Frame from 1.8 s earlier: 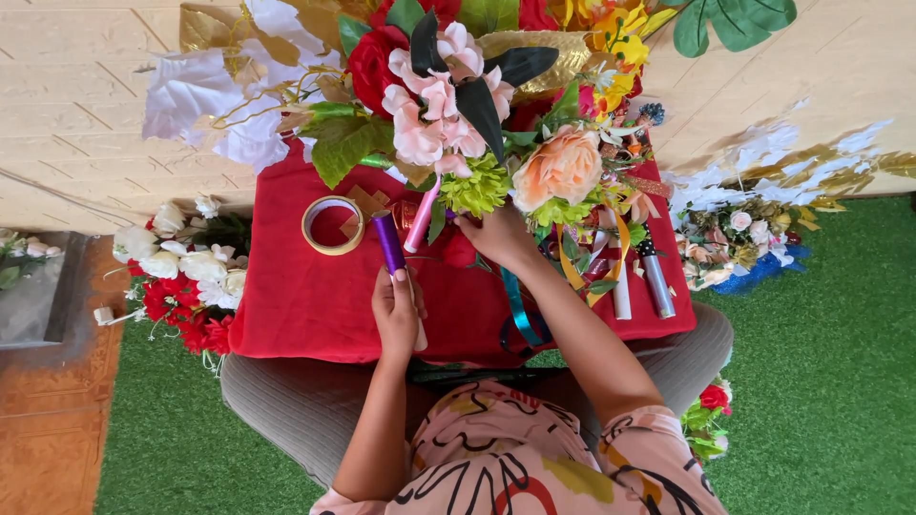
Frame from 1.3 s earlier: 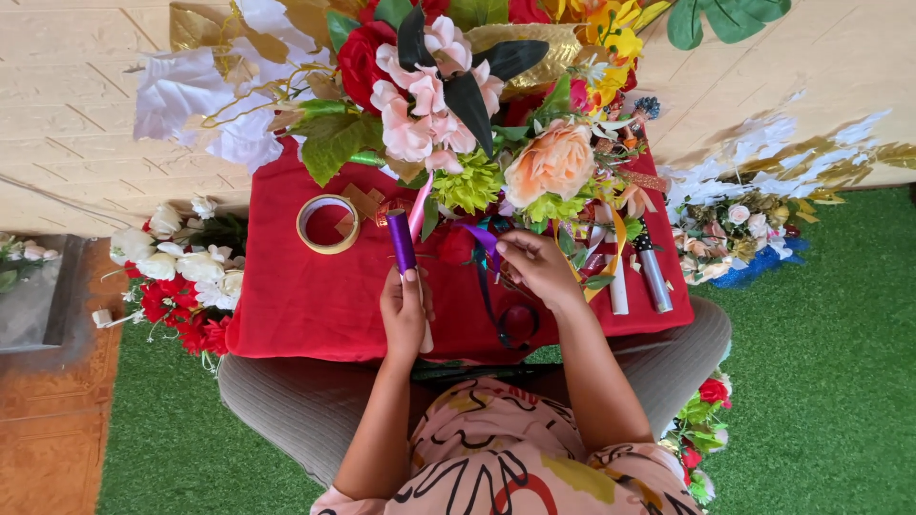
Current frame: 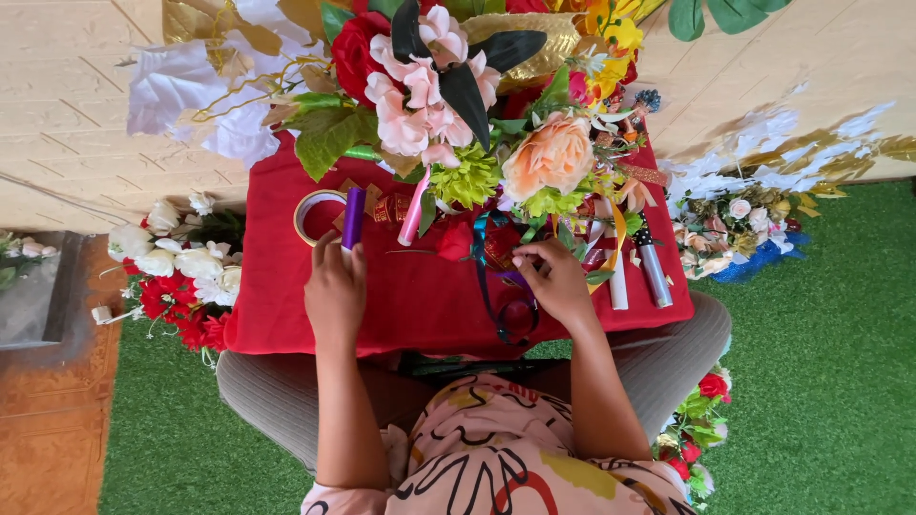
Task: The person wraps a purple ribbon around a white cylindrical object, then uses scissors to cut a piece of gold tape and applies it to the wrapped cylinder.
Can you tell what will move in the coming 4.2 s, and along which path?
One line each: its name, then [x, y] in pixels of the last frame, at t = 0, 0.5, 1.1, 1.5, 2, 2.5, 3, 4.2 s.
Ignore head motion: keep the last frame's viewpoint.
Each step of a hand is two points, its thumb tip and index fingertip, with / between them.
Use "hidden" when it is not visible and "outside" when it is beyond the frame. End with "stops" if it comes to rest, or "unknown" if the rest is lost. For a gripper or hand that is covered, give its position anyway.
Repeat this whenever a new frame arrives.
white tube wrapped in purple ribbon: [349, 243] [332, 237] [396, 329] [460, 353] [438, 332] [465, 354] [481, 368] [467, 357]
roll of gold tape: [323, 217] [324, 231] [386, 278] [436, 296] [465, 309] [461, 314] [468, 324] [464, 317]
left hand: [359, 249]/[346, 258] [344, 246]/[332, 257] [407, 338]/[390, 317] [467, 365]/[450, 341] [443, 348]/[439, 346] [466, 369]/[458, 349] [486, 385]/[475, 357] [469, 371]/[463, 351]
right hand: [520, 258]/[516, 251] [522, 255]/[518, 251] [470, 295]/[459, 288] [462, 301]/[462, 277] [483, 299]/[465, 275] [502, 289]/[480, 270] [498, 308]/[488, 300] [492, 306]/[491, 303]

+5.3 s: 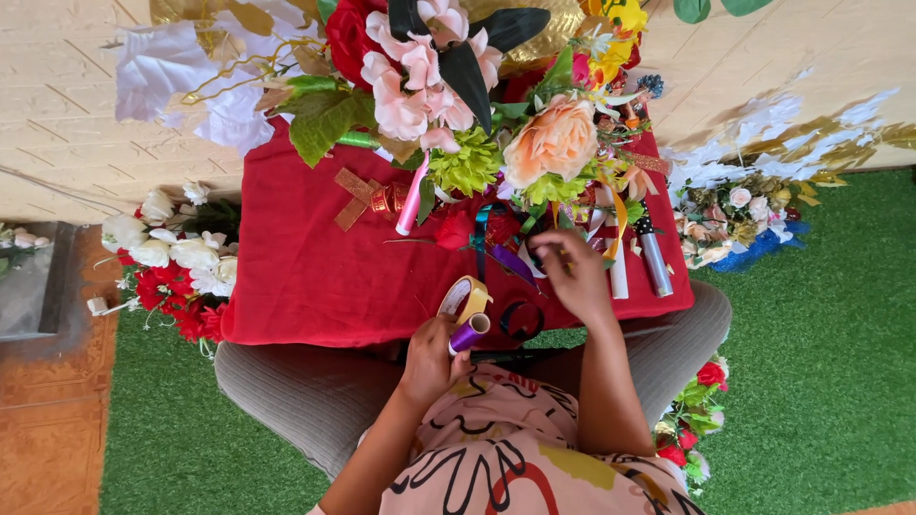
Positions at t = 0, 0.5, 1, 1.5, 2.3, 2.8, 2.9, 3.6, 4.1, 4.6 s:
black-handled scissors: hidden hidden hidden hidden [562, 232] [573, 227] [579, 240] hidden hidden [686, 177]
long teal ribbon: [481, 262] [481, 262] [481, 262] [481, 262] [481, 262] [481, 262] [481, 262] [481, 262] [513, 285] [649, 170]
right hand: [543, 249]/[534, 239] [538, 264]/[535, 250] [543, 258]/[542, 249] [547, 259]/[544, 244] [585, 230]/[581, 237] [611, 234]/[605, 238] [620, 243]/[613, 246] [556, 305]/[584, 268] [527, 308]/[531, 311] [724, 139]/[733, 145]

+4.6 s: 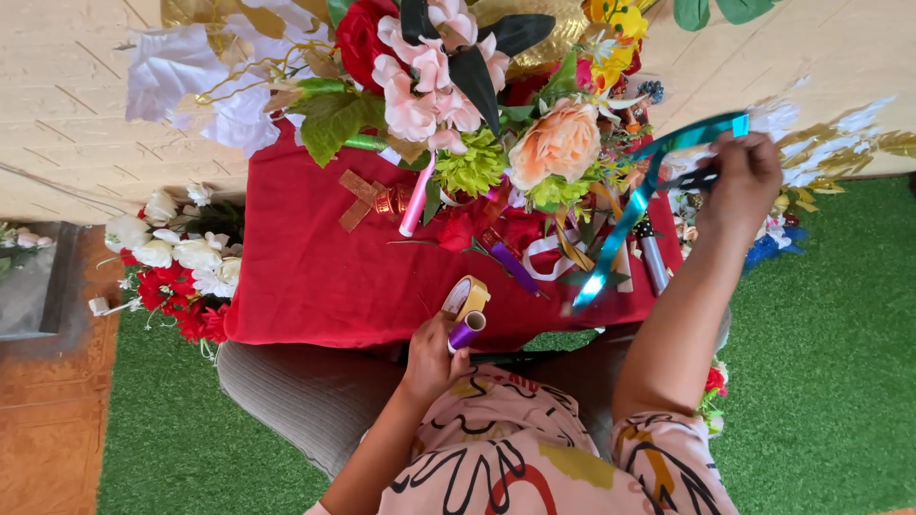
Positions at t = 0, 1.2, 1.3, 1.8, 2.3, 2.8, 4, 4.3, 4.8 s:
white tube wrapped in purple ribbon: [461, 336] [456, 331] [454, 328] [445, 317] [446, 306] [449, 284] [451, 280] [453, 283] [460, 287]
roll of gold tape: [465, 300] [464, 295] [464, 294] [465, 293] [464, 290] [465, 282] [466, 280] [469, 283] [476, 287]
black-handled scissors: [687, 180] [646, 244] [617, 259] [541, 294] [528, 309] [522, 313] [540, 316] [531, 318] [523, 308]
long teal ribbon: [651, 172] [536, 232] stops
left hand: [466, 351]/[458, 333] [456, 344]/[460, 336] [455, 340]/[459, 333] [449, 329]/[452, 324] [449, 320]/[454, 319] [451, 298]/[450, 309] [458, 295]/[449, 300] [462, 300]/[453, 298] [468, 307]/[457, 300]
right hand: [725, 142]/[734, 149] [681, 199]/[673, 191] [649, 226]/[637, 220] [551, 301]/[540, 282] [537, 322]/[526, 301] [543, 309]/[523, 315] [555, 350]/[542, 312] [549, 353]/[535, 316] [532, 336]/[526, 309]

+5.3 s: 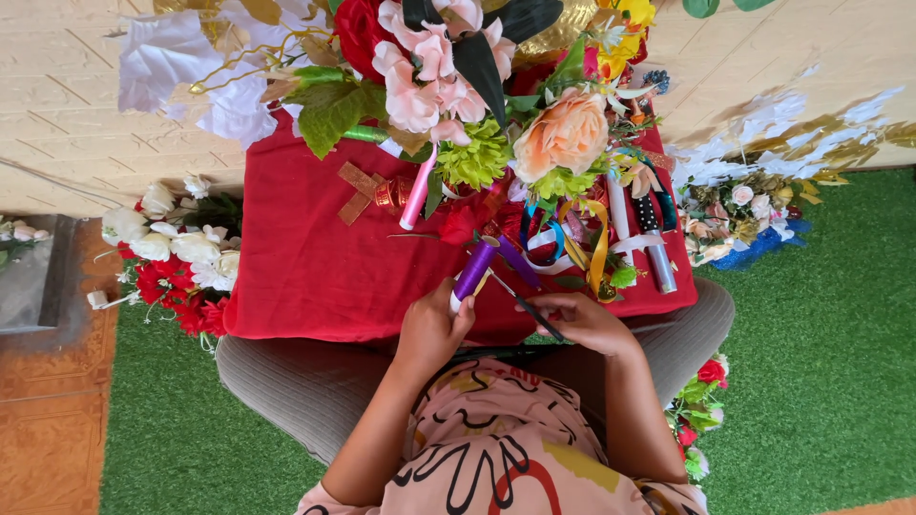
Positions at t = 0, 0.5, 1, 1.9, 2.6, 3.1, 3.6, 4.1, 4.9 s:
black-handled scissors: [525, 305] [525, 304] [525, 304] [526, 296] [545, 279] stops
small piece of gold tape: hidden hidden hidden [496, 257] [501, 262] [502, 266] [503, 271] [504, 277] [479, 319]
right hand: [536, 329]/[526, 306] [535, 327]/[522, 304] [540, 326]/[524, 304] [542, 328]/[531, 293] [571, 299]/[557, 274] [521, 287]/[519, 274] [509, 270]/[511, 266] [511, 279]/[510, 277] [487, 316]/[479, 315]

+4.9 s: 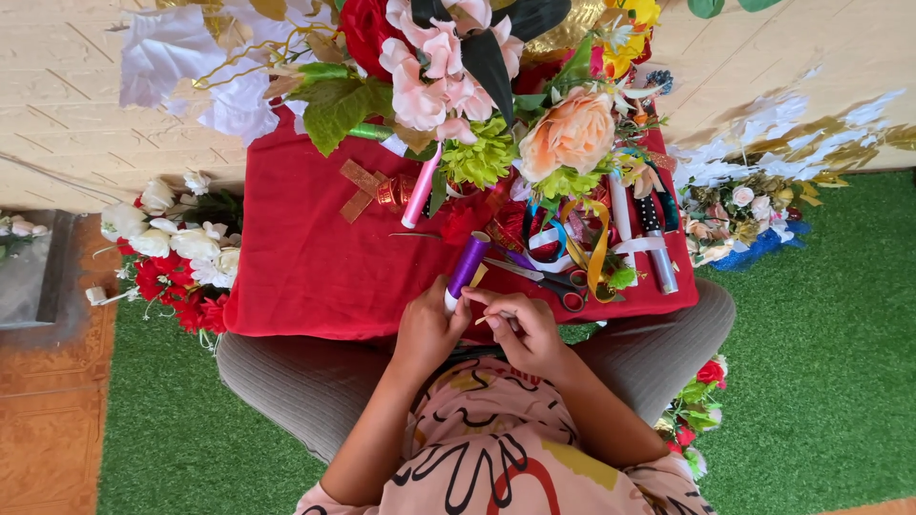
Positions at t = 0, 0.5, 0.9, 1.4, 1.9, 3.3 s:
small piece of gold tape: [481, 319] [480, 317] [479, 315] [480, 297] [466, 297] hidden
right hand: [488, 316]/[481, 315] [489, 311]/[483, 313] [486, 312]/[481, 310] [490, 295]/[488, 293] [473, 294]/[474, 293] [469, 293]/[473, 295]

